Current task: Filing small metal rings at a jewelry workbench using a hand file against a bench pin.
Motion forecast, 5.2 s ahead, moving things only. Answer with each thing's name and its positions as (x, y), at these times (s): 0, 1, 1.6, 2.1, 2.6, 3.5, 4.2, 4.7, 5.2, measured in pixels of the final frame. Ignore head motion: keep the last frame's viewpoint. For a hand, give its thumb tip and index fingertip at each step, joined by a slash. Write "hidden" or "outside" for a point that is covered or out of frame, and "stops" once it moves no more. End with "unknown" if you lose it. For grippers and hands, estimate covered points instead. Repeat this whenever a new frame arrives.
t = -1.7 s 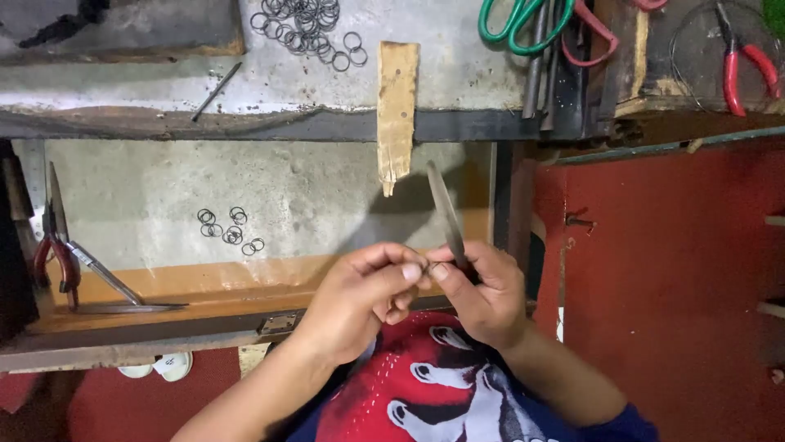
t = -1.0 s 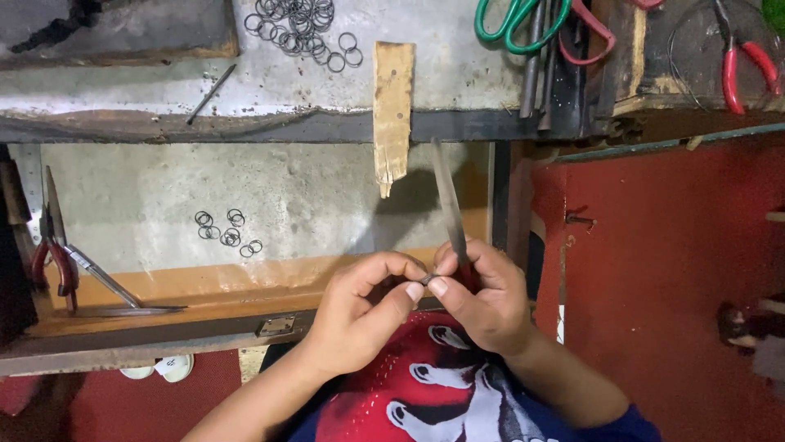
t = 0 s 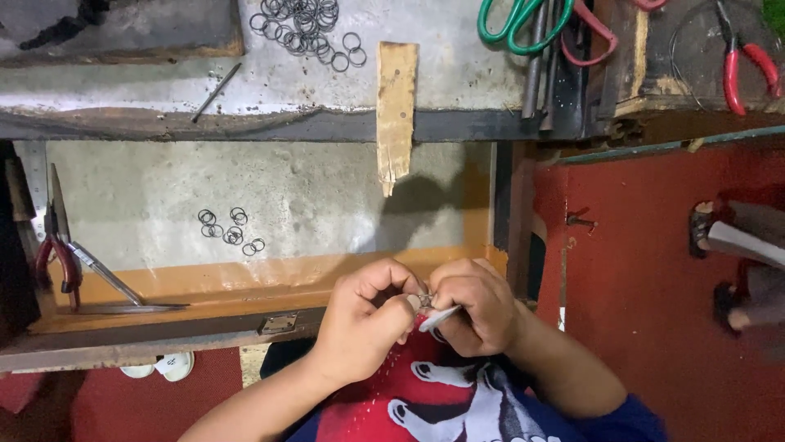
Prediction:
metal hand file with red handle: (442, 316) (447, 260) (434, 219) (425, 225) (428, 236) (427, 232) (448, 231) (445, 233) (441, 233)
small dark metal ring: (424, 301) (427, 285) (380, 186) (389, 200) (391, 201) (392, 197) (381, 193) (383, 184) (385, 184)
left hand: (406, 305)/(412, 307) (420, 291)/(415, 281) (375, 194)/(377, 184) (385, 206)/(387, 200) (389, 204)/(389, 199) (395, 207)/(390, 203) (383, 203)/(379, 197) (384, 192)/(381, 189) (383, 190)/(382, 188)
right hand: (437, 312)/(441, 302) (439, 283)/(443, 278) (450, 252)/(447, 220) (441, 259)/(432, 234) (445, 263)/(436, 242) (447, 257)/(433, 239) (462, 257)/(455, 237) (461, 260)/(457, 240) (455, 260)/(451, 236)

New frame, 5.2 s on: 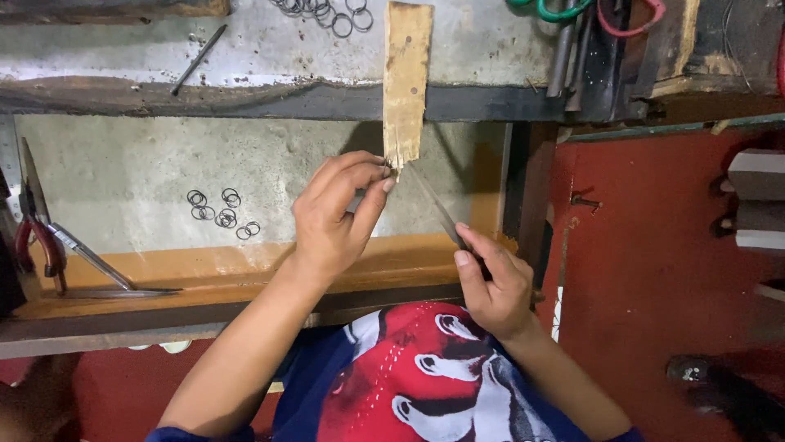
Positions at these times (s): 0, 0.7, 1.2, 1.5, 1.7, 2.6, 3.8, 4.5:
metal hand file with red handle: (449, 223) (431, 217) (404, 193) (401, 192) (401, 196) (404, 200) (402, 183) (404, 166)
small dark metal ring: (390, 171) (385, 177) (401, 207) (397, 207) (396, 208) (395, 209) (398, 199) (399, 185)
left hand: (388, 177)/(387, 175) (387, 185)/(382, 185) (397, 215)/(391, 212) (391, 208)/(385, 205) (393, 211)/(387, 207) (392, 216)/(388, 214) (393, 199)/(389, 201) (393, 185)/(390, 188)
right hand: (464, 253)/(460, 226) (449, 253)/(445, 227) (415, 240)/(407, 229) (405, 227)/(391, 252) (410, 229)/(392, 259) (412, 234)/(394, 269) (406, 216)/(372, 245) (403, 226)/(374, 256)

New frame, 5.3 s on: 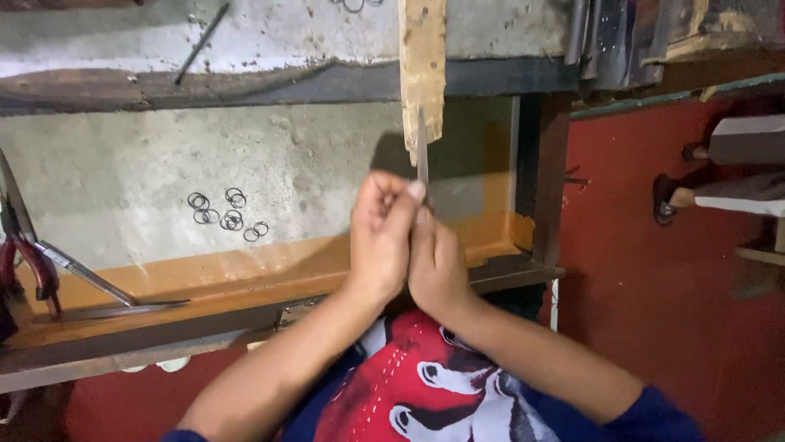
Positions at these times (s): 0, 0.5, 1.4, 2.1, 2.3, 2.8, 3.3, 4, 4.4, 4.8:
metal hand file with red handle: (423, 168) (421, 159) (422, 160) (420, 144) (478, 187) (496, 205) (471, 208) (453, 193) (476, 190) (463, 201)
small dark metal ring: (420, 185) (419, 177) (419, 178) (418, 162) (402, 177) (417, 155) (422, 156) (421, 154) stops
left hand: (412, 188)/(409, 192) (412, 176)/(407, 181) (417, 177)/(411, 180) (419, 165)/(414, 169) (407, 186)/(395, 185) (420, 163)/(415, 158) (424, 163)/(421, 158) (428, 161)/(420, 158) (425, 154)/(424, 158) (424, 154)/(425, 157)
right hand: (428, 208)/(402, 243) (424, 197)/(406, 237) (420, 200)/(409, 240) (427, 187)/(409, 230) (472, 220)/(441, 245) (493, 235)/(465, 229) (479, 242)/(480, 196) (469, 228)/(454, 200) (496, 232)/(478, 195) (481, 237)/(465, 207)

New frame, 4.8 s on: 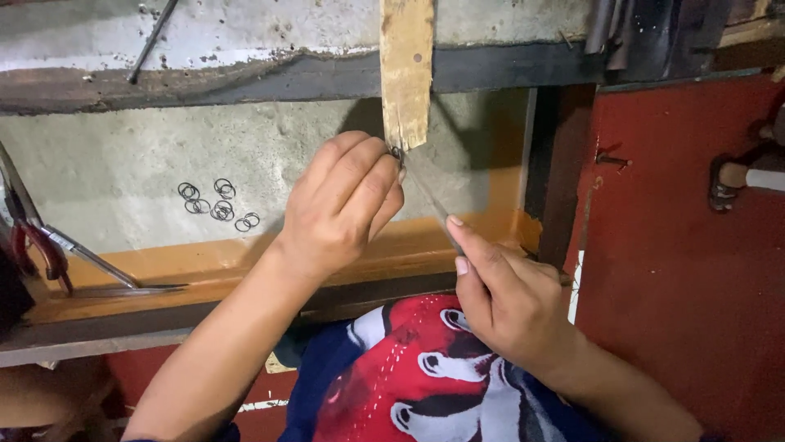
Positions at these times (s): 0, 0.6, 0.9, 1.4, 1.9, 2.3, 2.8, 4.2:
metal hand file with red handle: (443, 214) (452, 211) (454, 211) (455, 222) (442, 207) (445, 216) (438, 207) (401, 135)
right hand: (461, 255)/(444, 222) (473, 260)/(466, 222) (476, 257)/(471, 224) (475, 265)/(471, 233) (467, 245)/(456, 217) (471, 253)/(458, 227) (466, 252)/(454, 220) (446, 197)/(420, 157)

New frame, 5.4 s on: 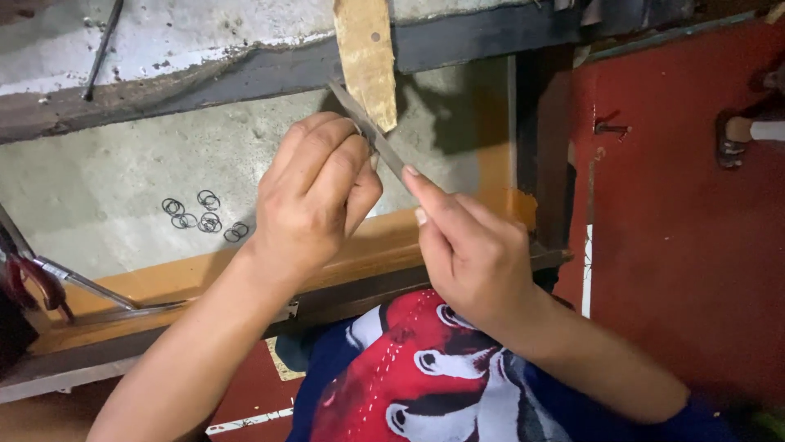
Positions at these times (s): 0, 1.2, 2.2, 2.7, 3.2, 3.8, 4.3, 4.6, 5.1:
metal hand file with red handle: (392, 160) (382, 144) (393, 103) (429, 193) (422, 195) (430, 193) (432, 188) (417, 174) (431, 194)
small dark metal ring: (368, 141) (369, 142) (371, 145) (367, 144) (362, 145) (360, 143) (364, 161) (379, 184) (379, 169)
left hand: (367, 152)/(363, 146) (366, 149)/(363, 146) (364, 156)/(364, 150) (370, 149)/(368, 151) (368, 150)/(362, 149) (365, 149)/(358, 153) (363, 175)/(362, 169) (382, 190)/(382, 175) (381, 177)/(375, 152)
right hand: (438, 207)/(409, 174) (433, 199)/(402, 161) (439, 173)/(422, 127) (456, 228)/(436, 190) (443, 233)/(422, 201) (453, 232)/(435, 196) (460, 230)/(445, 196) (443, 217)/(435, 175) (448, 228)/(442, 185)

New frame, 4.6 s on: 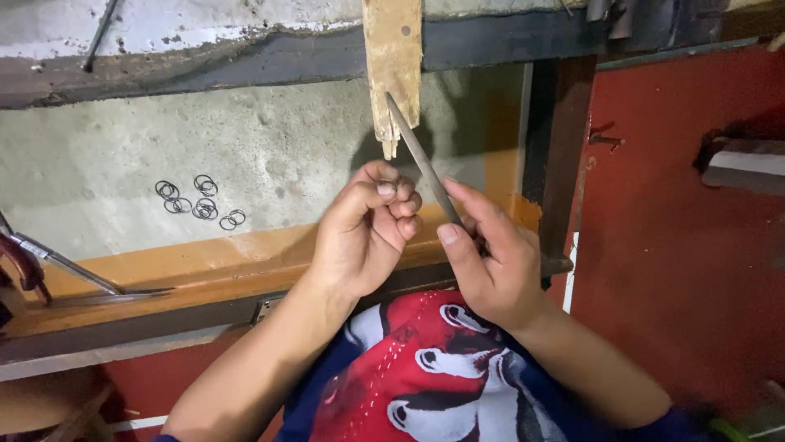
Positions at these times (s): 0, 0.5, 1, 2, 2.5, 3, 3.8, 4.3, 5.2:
metal hand file with red handle: (432, 179) (444, 200) (447, 200) (451, 186) (448, 192) (447, 189) (446, 190) (417, 164) (395, 153)
small dark metal ring: (390, 185) (390, 170) (392, 157) (392, 154) (391, 155) stops
left hand: (392, 192)/(393, 177) (392, 178)/(387, 152) (385, 167)/(380, 144) (385, 159)/(387, 142) (382, 158)/(388, 141) (385, 168)/(388, 135) (384, 166)/(379, 135) (383, 167)/(383, 140) (381, 165)/(383, 145)
right hand: (456, 225)/(451, 182) (459, 236)/(456, 192) (469, 235)/(454, 202) (474, 215)/(458, 188) (472, 219)/(455, 194) (473, 215)/(454, 189) (473, 215)/(456, 193) (457, 189)/(430, 167) (452, 166)/(410, 146)

